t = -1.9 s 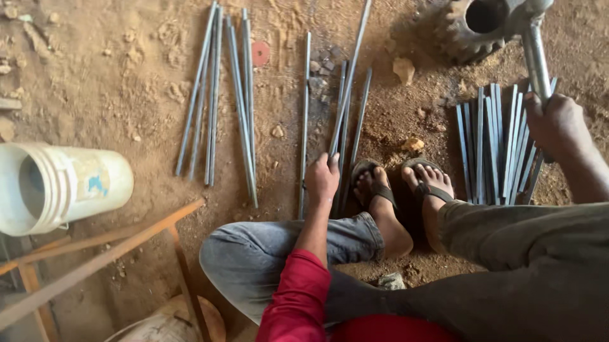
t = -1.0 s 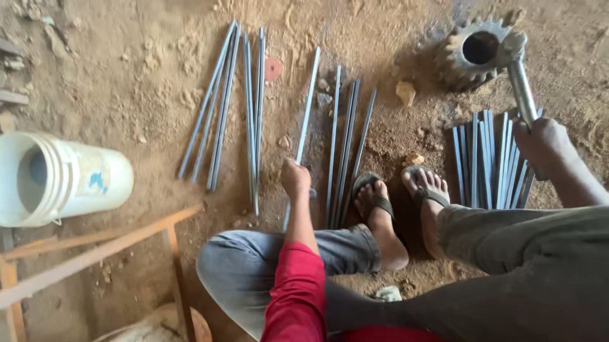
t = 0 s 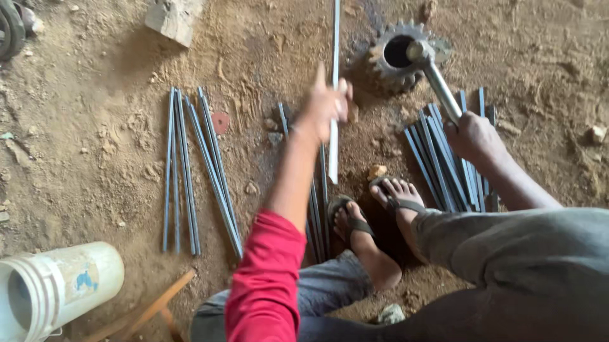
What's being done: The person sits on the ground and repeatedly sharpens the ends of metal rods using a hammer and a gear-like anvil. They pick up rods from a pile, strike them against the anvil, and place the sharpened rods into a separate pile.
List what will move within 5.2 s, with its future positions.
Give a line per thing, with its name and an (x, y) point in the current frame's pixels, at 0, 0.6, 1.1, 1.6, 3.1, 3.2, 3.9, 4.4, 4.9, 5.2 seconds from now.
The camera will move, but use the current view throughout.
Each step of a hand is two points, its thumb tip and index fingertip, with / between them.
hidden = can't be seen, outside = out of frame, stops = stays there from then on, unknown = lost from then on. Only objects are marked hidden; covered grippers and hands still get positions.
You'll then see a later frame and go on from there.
metal-handled hammer: (440, 87) (447, 90) (448, 91) (472, 71) (489, 53) (448, 43) (457, 52) (445, 44) (448, 38) (482, 34)
square steel rod: (335, 81) (385, 125) (386, 129) (388, 137) (383, 119) (384, 115) stops
left hand: (343, 86)/(323, 60) (369, 176)/(368, 162) (375, 184)/(372, 168) (382, 179)/(380, 164) (372, 187)/(365, 169) (371, 187)/(363, 171) (372, 184)/(367, 166) (369, 181)/(364, 159) (366, 178)/(366, 168) (369, 173)/(367, 163)
right hand: (449, 121)/(462, 133) (456, 122)/(462, 137) (455, 122)/(460, 133) (461, 91)/(459, 97) (478, 61)/(468, 73) (460, 66)/(460, 84) (466, 82)/(463, 103) (462, 78)/(463, 99) (470, 66)/(472, 81) (473, 51)/(470, 67)

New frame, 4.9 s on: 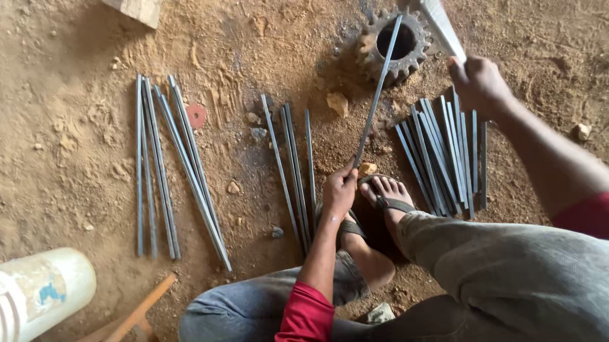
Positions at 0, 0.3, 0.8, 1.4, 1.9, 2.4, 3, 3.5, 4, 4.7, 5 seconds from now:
metal-handled hammer: (442, 27) (479, 25) (436, 29) (438, 87) (445, 108) (444, 100) (529, 103) (495, 53) (463, 49) (426, 94) (437, 106)
square steel rod: (372, 109) (374, 108) (375, 107) (415, 103) (433, 147) (405, 138) (387, 67) (389, 65) (381, 94) (399, 82) (426, 140)
left hand: (355, 174)/(355, 163) (358, 170)/(356, 159) (359, 167)/(359, 172) (402, 112)/(424, 104) (404, 111)/(426, 116) (394, 141)/(416, 136) (384, 70)/(388, 90) (381, 93)/(382, 113) (366, 164)/(371, 174) (391, 94)/(404, 98) (398, 109)/(421, 104)
right hand: (464, 59)/(465, 74) (470, 43)/(465, 60) (450, 63)/(448, 77) (439, 127)/(450, 134) (441, 128)/(453, 139) (445, 130)/(448, 139) (494, 113)/(480, 113) (473, 83)/(462, 97) (453, 79)/(452, 89) (431, 127)/(438, 139) (425, 140)/(436, 131)

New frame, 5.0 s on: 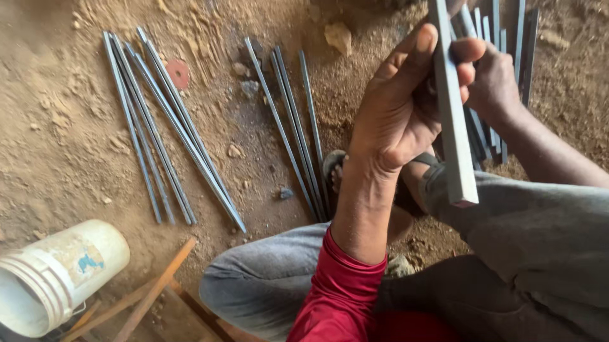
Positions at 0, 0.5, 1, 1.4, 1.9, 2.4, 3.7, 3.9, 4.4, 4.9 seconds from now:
metal-handled hammer: (468, 24) (472, 10) outside outside outside (475, 7) outside outside outside (485, 15)
square steel rod: (449, 85) (417, 45) outside (394, 28) (394, 49) (459, 73) (397, 49) (400, 34) (465, 60) (459, 74)
left hand: (410, 46)/(443, 34) (408, 16)/(429, 19) outside/(406, 1) (381, 64)/(392, 76) (378, 122)/(390, 120) (429, 34)/(455, 20) (385, 92)/(394, 101) (383, 101)/(392, 105) (438, 41)/(456, 22) (419, 33)/(451, 33)
right hand: (450, 72)/(465, 58) (477, 49)/(476, 74) (390, 155)/(374, 138) (389, 141)/(380, 128) (472, 36)/(477, 56) (469, 48)/(482, 50) outside/(515, 6) (504, 2)/(507, 19) (476, 54)/(482, 47) (480, 49)/(490, 61)

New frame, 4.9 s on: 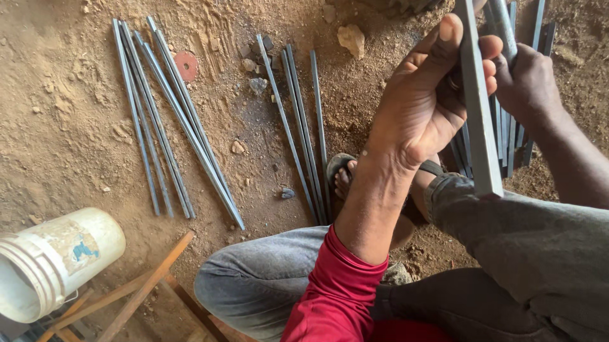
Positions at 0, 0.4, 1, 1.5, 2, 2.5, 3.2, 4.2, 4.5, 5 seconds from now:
metal-handled hammer: (501, 27) (526, 14) outside outside (498, 22) (494, 28) (498, 31) outside outside (494, 8)
square steel rod: (476, 85) (421, 37) (413, 36) (412, 39) (487, 91) (480, 95) (453, 67) outside (412, 25) (421, 15)
left hand: (438, 42)/(471, 44) (423, 25)/(436, 30) (396, 75)/(409, 86) (395, 102)/(410, 105) (448, 68)/(482, 55) (439, 85)/(485, 98) (435, 84)/(451, 88) (403, 38)/(409, 48) (391, 99)/(396, 111) (416, 35)/(431, 34)
right hand: (493, 60)/(501, 73) (523, 33)/(515, 63) (528, 3)/(531, 25) (501, 36)/(503, 53) (488, 68)/(494, 68) (488, 66)/(494, 70) (494, 60)/(501, 76) outside/(527, 23) (515, 12)/(518, 31) (495, 55)/(500, 66)

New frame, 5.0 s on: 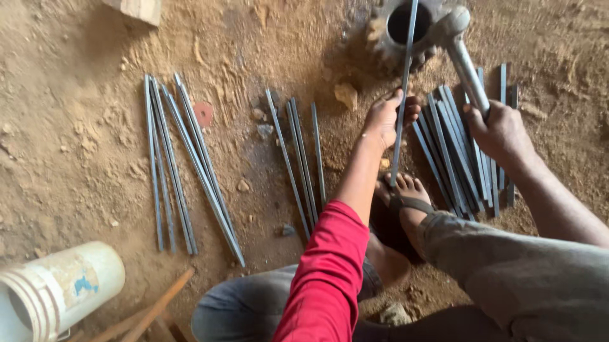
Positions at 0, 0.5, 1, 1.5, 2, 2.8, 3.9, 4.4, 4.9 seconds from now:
metal-handled hammer: (467, 71) (478, 86) (484, 98) (480, 93) (505, 76) (474, 39) (482, 47) hidden hidden
square steel rod: (405, 76) (440, 152) (449, 161) (432, 151) (397, 97) (383, 115) (298, 152) (305, 178) (305, 178)
square steel rod: (203, 177) (203, 177) (203, 177) (203, 177) (203, 177) (203, 177) (203, 177) (187, 151) (176, 147)
left hand: (402, 92)/(415, 91) (413, 106)/(430, 94) (419, 101)/(435, 93) (410, 96)/(431, 94) (398, 109)/(406, 108) (365, 168)/(373, 172) (314, 213)/(305, 216) (222, 202)/(216, 205) (208, 197)/(215, 199)
right hand: (472, 109)/(479, 118) (477, 110)/(485, 120) (480, 116)/(487, 124) (481, 114)/(490, 123) (499, 97)/(502, 111) (484, 61)/(489, 77) (480, 88)/(493, 105) unknown

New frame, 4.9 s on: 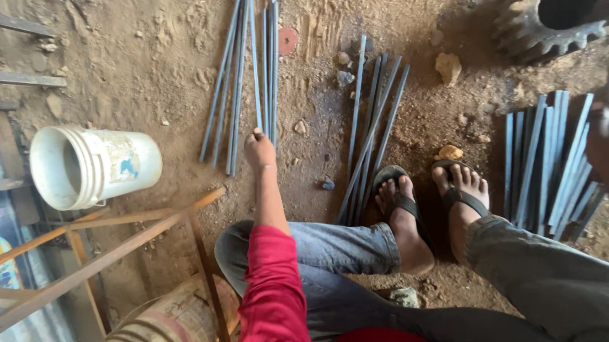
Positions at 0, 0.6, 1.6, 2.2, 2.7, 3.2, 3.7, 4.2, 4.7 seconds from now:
metal-handled hammer: hidden (607, 64) (601, 70) (598, 46) (593, 76) (588, 78) (592, 86) (587, 90) (606, 85)
square steel rod: (254, 65) (324, 31) (496, 92) (502, 94) (513, 79) (600, 53) outside outside (536, 46)
left hand: (259, 128)/(263, 133) (319, 42)/(320, 46) (432, 163)/(432, 151) (440, 164)/(439, 151) (476, 117)/(481, 125) (555, 93)/(590, 83) (579, 89)/(602, 98) (564, 84)/(592, 93) (492, 92)/(497, 106)
right hand: (593, 118)/(594, 136) (591, 111)/(593, 133) (583, 110)/(578, 127) (597, 98)/(595, 113) (579, 124)/(577, 142) (570, 125)/(576, 133) (562, 135)/(569, 132) (561, 137)/(567, 140) (581, 133)/(580, 138)

